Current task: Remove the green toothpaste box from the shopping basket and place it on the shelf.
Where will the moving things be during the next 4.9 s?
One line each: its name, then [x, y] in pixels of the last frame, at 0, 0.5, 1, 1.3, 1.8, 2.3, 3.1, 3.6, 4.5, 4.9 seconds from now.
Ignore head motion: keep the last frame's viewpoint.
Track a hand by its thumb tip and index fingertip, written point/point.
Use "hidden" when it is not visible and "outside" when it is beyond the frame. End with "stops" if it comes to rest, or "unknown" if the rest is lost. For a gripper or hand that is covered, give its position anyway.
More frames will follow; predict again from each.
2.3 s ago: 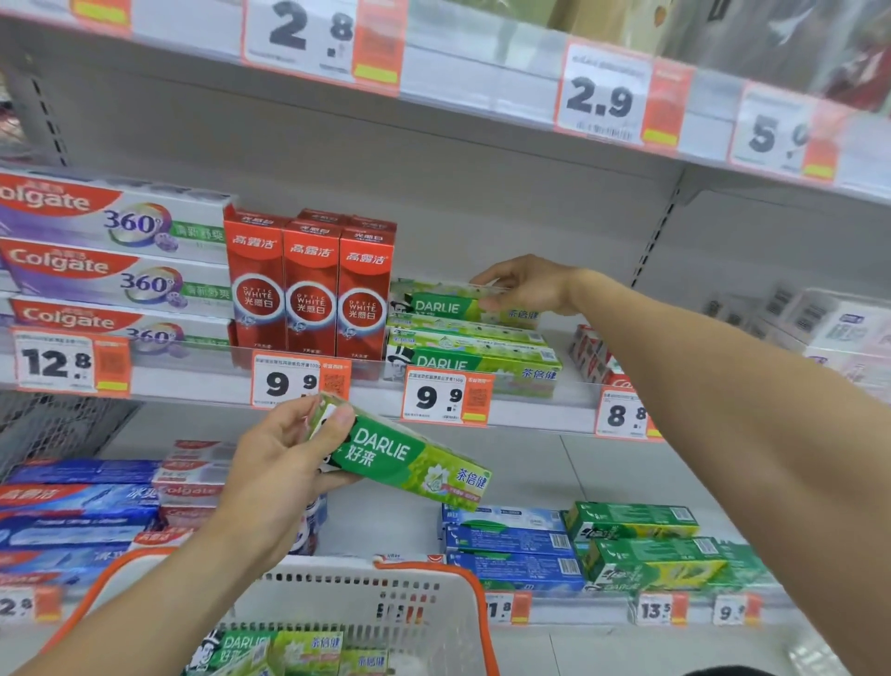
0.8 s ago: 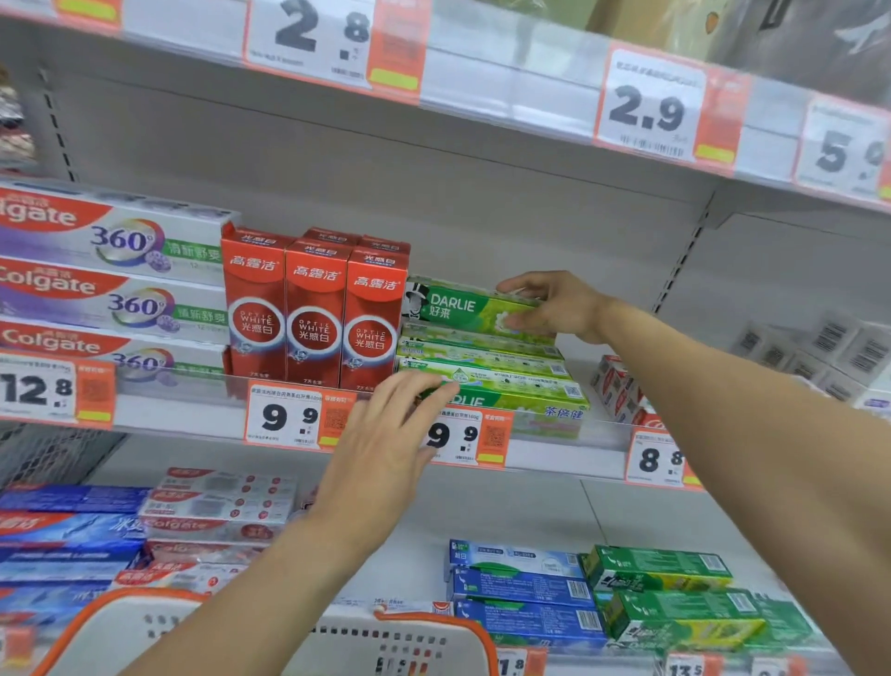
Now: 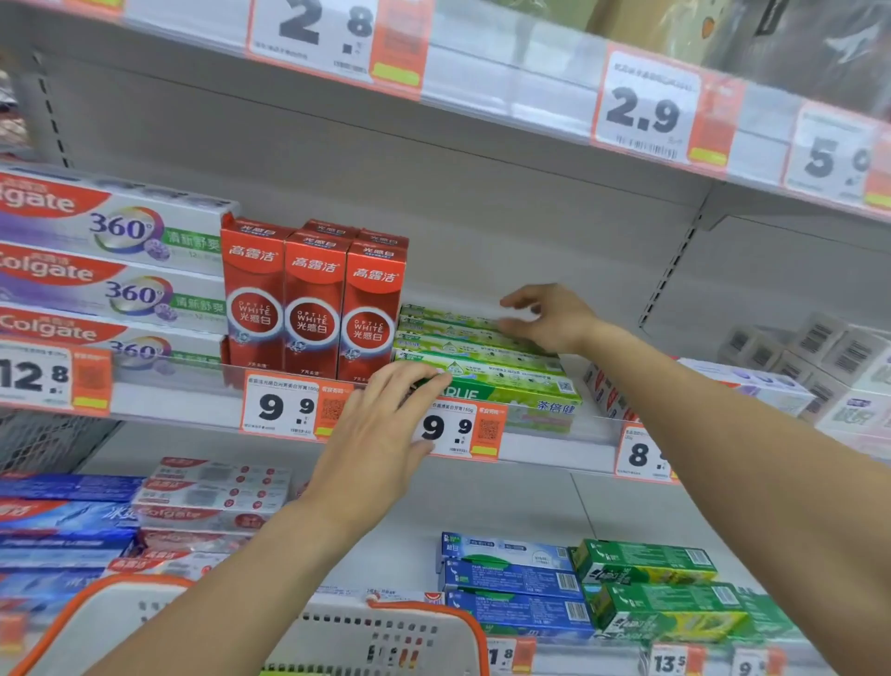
green Darlie toothpaste box: hidden outside outside outside outside [372, 603] [377, 584] [487, 514] [513, 340] [492, 264]
green Darlie toothpaste box: hidden outside outside outside outside outside [325, 672] [460, 602] [464, 454] [453, 445]
left hand: [433, 446]/[445, 375] outside outside outside outside outside [273, 617]/[260, 522] [372, 503]/[374, 477] [409, 392]/[401, 390] [410, 391]/[394, 392]
right hand: [496, 322]/[500, 308] outside outside outside outside [339, 621]/[366, 554] [414, 647]/[385, 539] [540, 589]/[497, 491] [548, 383]/[555, 324] [507, 285]/[512, 255]

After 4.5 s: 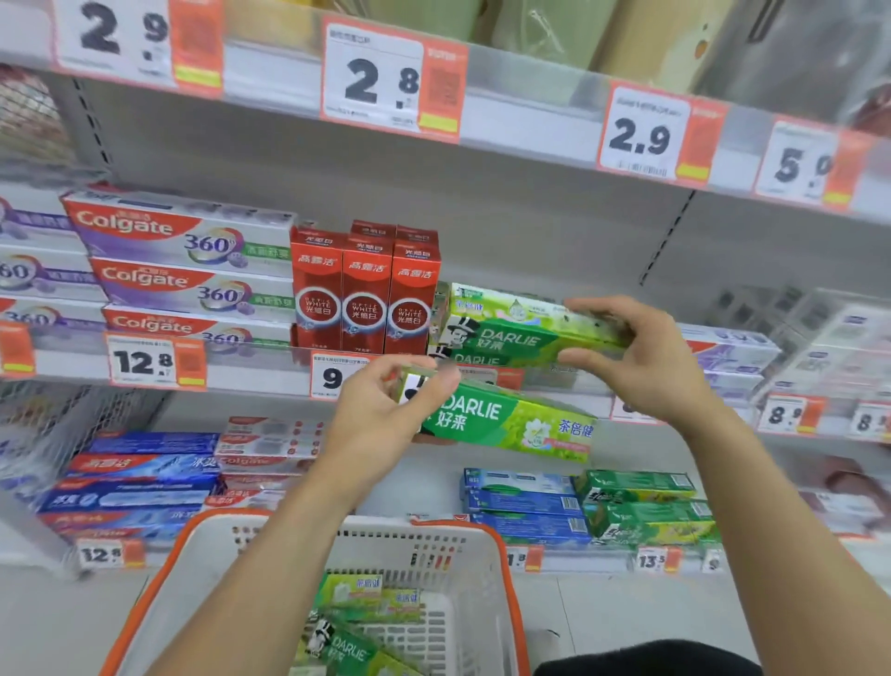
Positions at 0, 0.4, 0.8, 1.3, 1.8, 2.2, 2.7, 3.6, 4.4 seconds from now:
green Darlie toothpaste box: [532, 330] [507, 248] [486, 279] [503, 275] hidden hidden hidden hidden hidden
green Darlie toothpaste box: [498, 417] [492, 409] [494, 384] [512, 379] [541, 309] [490, 270] [501, 261] stops
green Darlie toothpaste box: [362, 652] [362, 652] [362, 652] [362, 652] [362, 652] [362, 652] [362, 652] [371, 660] [421, 652]
left hand: [456, 373]/[445, 368] [455, 372]/[439, 370] [445, 363]/[436, 361] [466, 352]/[456, 346] [458, 378]/[427, 331] [449, 413]/[437, 358] [439, 413]/[437, 383] [310, 662]/outside outside
right hand: [557, 357]/[563, 308] [520, 264]/[523, 234] [507, 289]/[498, 276] [562, 383]/[532, 349] [580, 325]/[570, 286] [512, 282]/[507, 255] [518, 290]/[512, 286] outside/[419, 666] [423, 631]/[466, 633]

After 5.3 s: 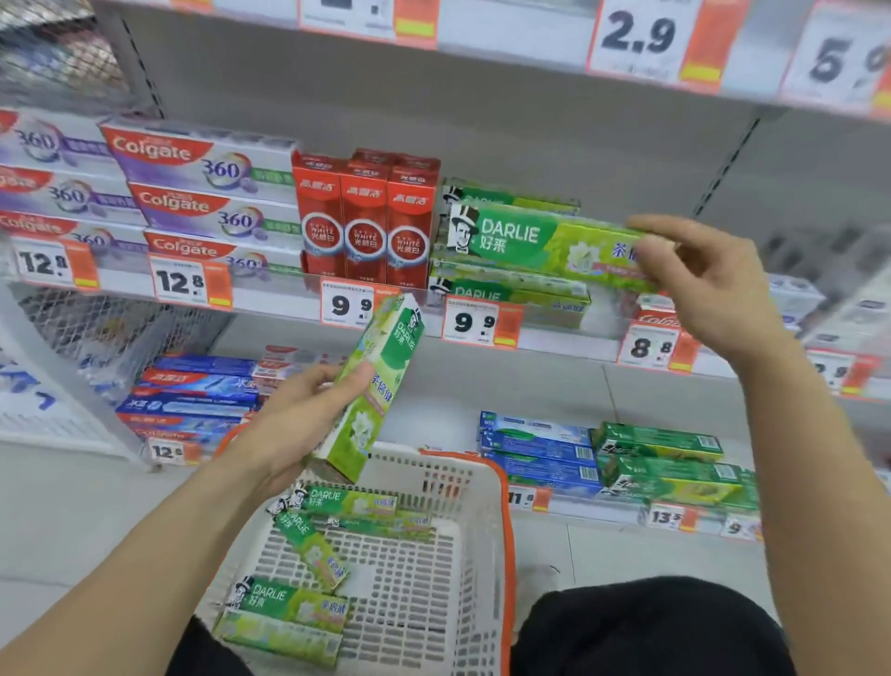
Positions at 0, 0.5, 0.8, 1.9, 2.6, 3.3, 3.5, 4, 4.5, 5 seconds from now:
green Darlie toothpaste box: [554, 247] [513, 218] [506, 216] [498, 193] stops
green Darlie toothpaste box: [370, 387] [402, 382] [427, 371] [406, 364] [444, 374] [505, 232] [501, 230] [502, 229] [501, 229] [509, 225]
left hand: [372, 368]/[374, 382] [425, 373]/[420, 390] [450, 369]/[447, 378] [440, 363]/[428, 368] [416, 347]/[400, 336] [436, 343]/[412, 295] [439, 346]/[415, 295] [423, 353]/[415, 293] [420, 357]/[415, 293] [413, 355]/[412, 325]
right hand: [641, 241]/[626, 226] [550, 234]/[560, 212] [547, 237]/[553, 210] [461, 429]/[443, 339] [488, 412]/[480, 362] [537, 241]/[539, 211] [521, 240]/[524, 187] [527, 236]/[521, 196] [503, 232]/[511, 193] [502, 235]/[504, 210]

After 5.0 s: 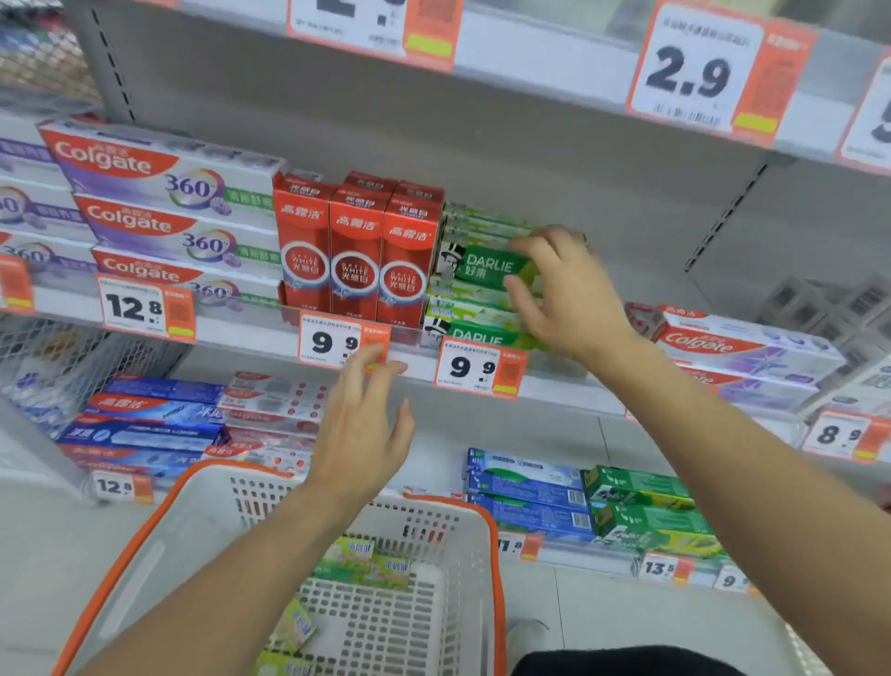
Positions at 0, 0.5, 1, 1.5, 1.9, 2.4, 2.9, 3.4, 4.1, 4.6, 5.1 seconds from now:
green Darlie toothpaste box: [348, 551] [348, 551] [306, 561] [354, 587] [368, 567] [386, 480] [466, 397] [511, 295] [525, 276] stops
green Darlie toothpaste box: [292, 623] [292, 623] [292, 623] [279, 589] [306, 600] [300, 508] [378, 400] [382, 414] [396, 402] [547, 321] [515, 308]
left hand: [403, 404]/[403, 369] [260, 672]/[250, 636] [255, 659]/[231, 627] [294, 592]/[277, 617] [312, 583]/[310, 609] [341, 528]/[341, 524] [449, 423]/[435, 401] [416, 404]/[419, 403] [423, 386]/[432, 381] [460, 359]/[441, 291] [441, 405]/[421, 325]
right hand: [509, 278]/[512, 248] [360, 616]/[355, 600] [339, 610]/[355, 572] [390, 629]/[410, 606] [392, 596]/[420, 568] [447, 534]/[455, 478] [510, 459]/[504, 397] [536, 314]/[544, 277] [456, 476]/[449, 405] [597, 354]/[605, 308] [570, 330]/[567, 292]

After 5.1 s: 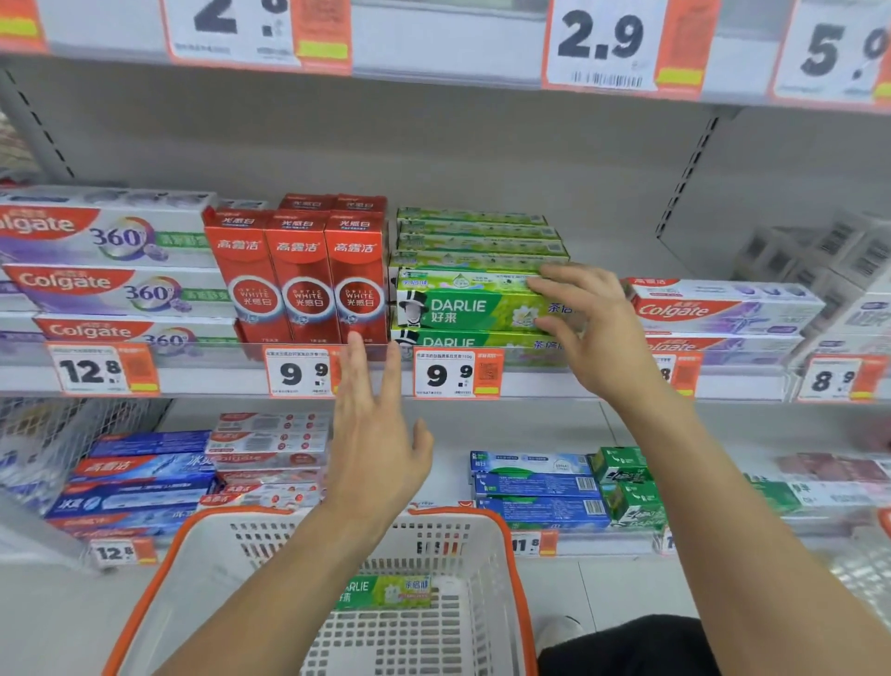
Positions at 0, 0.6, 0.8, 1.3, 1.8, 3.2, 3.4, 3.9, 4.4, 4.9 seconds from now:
green Darlie toothpaste box: [379, 592] [379, 592] [379, 592] [374, 589] [371, 634] [376, 515] [389, 483] [412, 434] [503, 341] [483, 231]
green Darlie toothpaste box: outside outside outside outside outside [287, 669] [342, 545] [402, 499] [473, 455] [453, 393]
left hand: [422, 416]/[388, 338] [404, 433]/[406, 420] [342, 521]/[342, 531] outside outside [237, 574]/[246, 581] [252, 481]/[275, 478] [325, 401]/[342, 409] [389, 368]/[392, 371] [337, 338]/[359, 339]
right hand: [541, 318]/[531, 280] [522, 320]/[516, 315] [410, 483]/[401, 484] [396, 619]/[389, 598] outside/[396, 657] [439, 584]/[400, 537] [439, 551]/[404, 493] [447, 543]/[418, 436] [554, 401]/[534, 319] [519, 245]/[502, 199]

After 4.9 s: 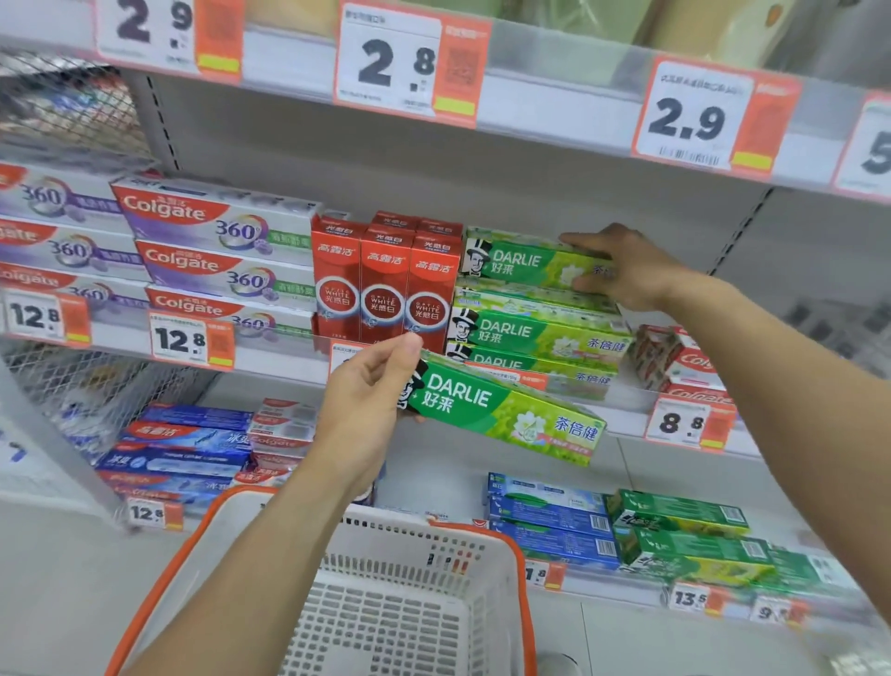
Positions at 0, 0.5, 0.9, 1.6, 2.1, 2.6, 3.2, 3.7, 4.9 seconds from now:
green Darlie toothpaste box: [540, 265] [548, 248] stops
green Darlie toothpaste box: [501, 408] [534, 373] [552, 273] stops
green Darlie toothpaste box: outside outside outside outside outside outside [325, 617] [491, 467] [553, 296]
left hand: [413, 342]/[425, 346] [434, 313]/[447, 311] [433, 319]/[415, 246] [394, 333]/[406, 316] outside outside [263, 620]/[255, 582] [411, 420]/[400, 405] [468, 297]/[425, 238]
right hand: [572, 282]/[561, 239] [566, 401]/[541, 339] [581, 288]/[578, 245] [524, 339]/[517, 331] outside outside [380, 665]/[387, 598] [547, 510]/[532, 456] [586, 319]/[627, 275]

